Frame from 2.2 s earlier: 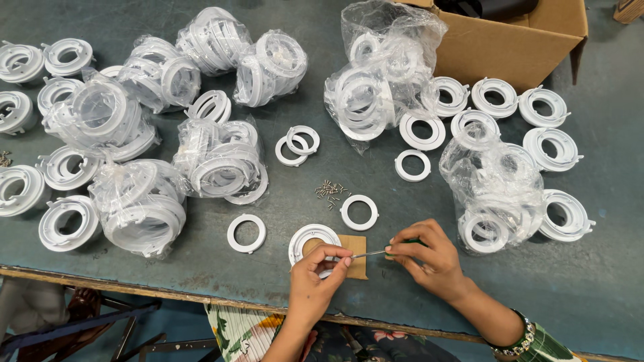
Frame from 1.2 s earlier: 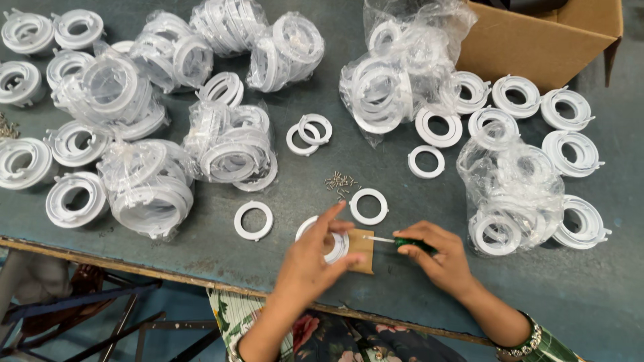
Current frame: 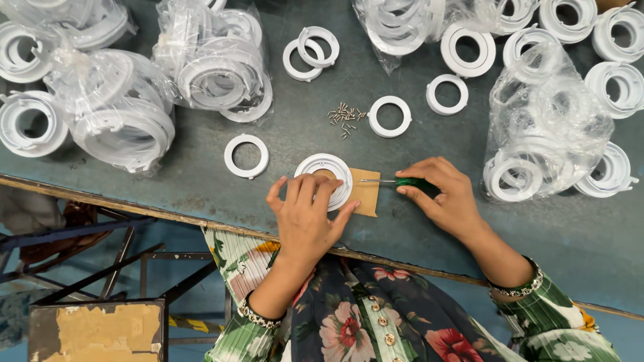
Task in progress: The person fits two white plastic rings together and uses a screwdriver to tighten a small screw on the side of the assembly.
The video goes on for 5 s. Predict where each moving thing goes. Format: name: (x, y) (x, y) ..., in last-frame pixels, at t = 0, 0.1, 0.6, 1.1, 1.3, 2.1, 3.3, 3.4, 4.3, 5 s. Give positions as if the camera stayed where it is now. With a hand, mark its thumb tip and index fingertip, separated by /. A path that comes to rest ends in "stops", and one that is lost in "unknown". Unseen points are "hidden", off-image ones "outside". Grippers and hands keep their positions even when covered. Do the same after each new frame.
green-handled screwdriver: (402, 183) (400, 183) (397, 186) (392, 188) (390, 188) (388, 188) (387, 194) (387, 193) (390, 197) (390, 192)
right hand: (400, 192)/(401, 174) (398, 192)/(399, 175) (396, 194)/(396, 180) (393, 196)/(393, 181) (392, 195)/(391, 181) (387, 189)/(389, 179) (383, 205)/(393, 187) (384, 202)/(391, 187) (383, 206)/(393, 189) (383, 205)/(397, 186)

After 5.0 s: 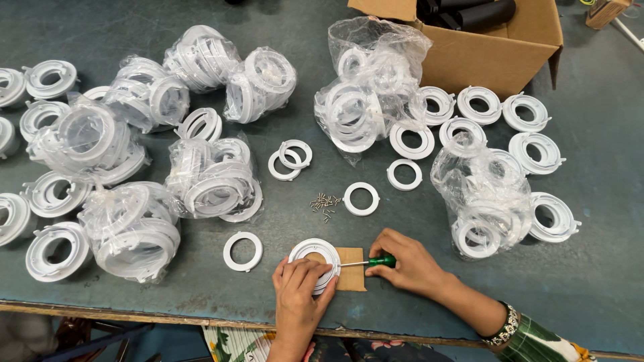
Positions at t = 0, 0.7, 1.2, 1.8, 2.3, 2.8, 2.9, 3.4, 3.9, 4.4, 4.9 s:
green-handled screwdriver: (371, 261) (367, 263) (371, 266) (373, 262) (412, 305) outside outside outside outside (382, 300) (375, 237)
right hand: (367, 275)/(376, 255) (365, 265)/(369, 260) (367, 272)/(372, 257) (378, 260)/(380, 261) outside outside outside outside outside (388, 330)/(357, 318) (378, 246)/(368, 229)

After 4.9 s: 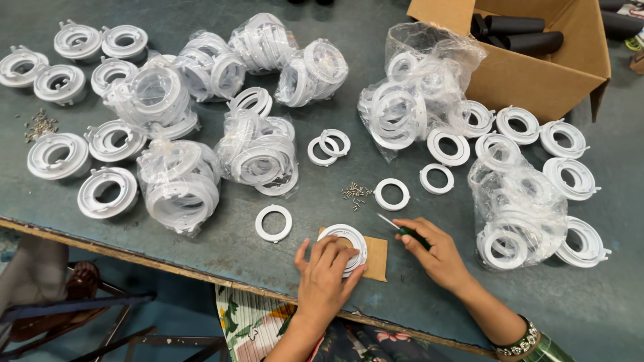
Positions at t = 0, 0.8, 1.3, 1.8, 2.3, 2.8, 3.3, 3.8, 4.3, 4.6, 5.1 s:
green-handled screwdriver: (404, 231) (412, 253) (403, 258) (402, 260) (398, 267) (398, 270) (400, 265) (403, 267) (399, 267) (401, 271) (396, 268)
right hand: (406, 241)/(398, 224) (412, 260)/(410, 243) (405, 267)/(405, 252) (403, 269)/(403, 253) (399, 277)/(403, 260) (398, 266)/(401, 274) (401, 268)/(404, 260) (396, 276)/(404, 261) (398, 267)/(399, 266) (394, 278)/(400, 262) (396, 270)/(398, 262)

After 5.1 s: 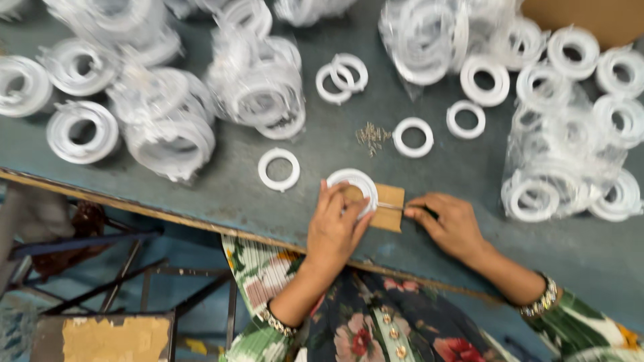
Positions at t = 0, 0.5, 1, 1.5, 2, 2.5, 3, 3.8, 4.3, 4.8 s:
green-handled screwdriver: (409, 210) (410, 211) (409, 211) (410, 210) (411, 210) (422, 212) (421, 209) (413, 214) (416, 215) (421, 217)
small brown cardboard piece: (365, 203) (365, 203) (365, 203) (365, 203) (365, 203) (365, 203) (362, 208) (352, 199) stops
left hand: (369, 214)/(366, 198) (369, 213)/(367, 196) (369, 213)/(368, 196) (369, 215)/(368, 198) (370, 215)/(367, 200) (326, 214)/(338, 200) (360, 222)/(362, 204) (375, 213)/(368, 199) (349, 216)/(351, 204) (353, 219)/(354, 207)
right hand: (408, 213)/(411, 204) (404, 219)/(414, 205) (407, 212)/(409, 208) (405, 218)/(412, 205) (409, 213)/(410, 204) (416, 216)/(421, 206) (416, 216)/(419, 201) (411, 223)/(412, 207) (413, 224)/(414, 208) (419, 226)/(418, 209)

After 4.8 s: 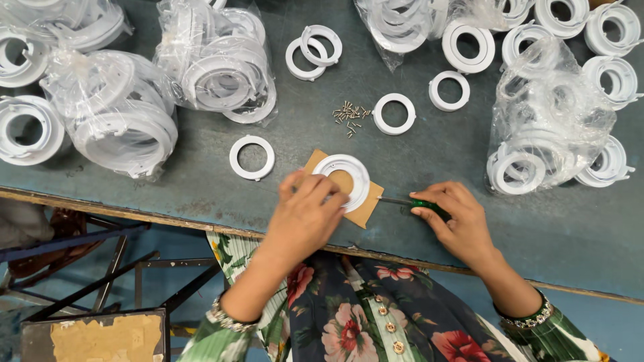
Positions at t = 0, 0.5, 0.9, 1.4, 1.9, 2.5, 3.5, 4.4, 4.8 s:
green-handled screwdriver: (416, 204) (403, 199) (399, 201) stops
small brown cardboard piece: (339, 188) (344, 190) (347, 188) (349, 188) (349, 188) (349, 188) (349, 188) (349, 188) (355, 179)
left hand: (344, 210)/(346, 197) (354, 198)/(345, 185) (354, 198)/(346, 186) (353, 199)/(345, 185) (355, 200)/(347, 184) (355, 200)/(347, 188) stops
right hand: (414, 213)/(413, 195) (399, 205)/(403, 190) (396, 206)/(400, 192) (395, 207)/(403, 190) (395, 209)/(403, 196) (395, 203)/(398, 205) (393, 212)/(402, 203) (393, 206)/(395, 206) (395, 215)/(400, 205)

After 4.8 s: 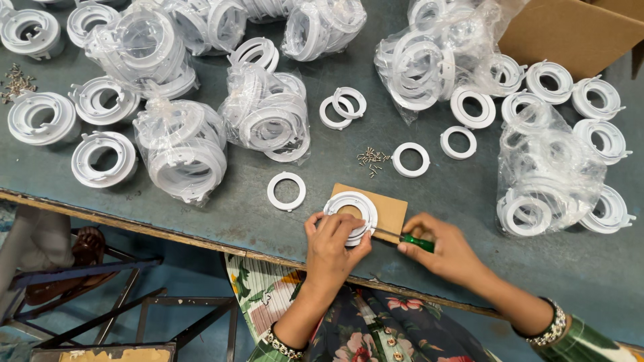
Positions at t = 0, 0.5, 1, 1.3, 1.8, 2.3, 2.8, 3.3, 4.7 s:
green-handled screwdriver: (406, 238) (404, 238) (402, 235) (402, 238) (421, 229) (437, 238) (459, 251) (487, 267) (408, 218)
white plastic ring assembly: (350, 217) (348, 217) (347, 215) (347, 216) (356, 215) (365, 209) (361, 207) (364, 206) (356, 212)
left hand: (367, 235)/(360, 224) (365, 234)/(360, 223) (367, 233)/(360, 221) (366, 233)/(361, 221) (367, 236)/(363, 223) (357, 221)/(353, 200) (368, 230)/(354, 196) (372, 228)/(360, 198) (356, 240)/(349, 189)
right hand: (403, 248)/(407, 240) (402, 240)/(406, 240) (401, 246)/(407, 233) (401, 243)/(400, 238) (423, 238)/(421, 230) outside outside (469, 272)/(451, 263) (393, 247)/(396, 200)

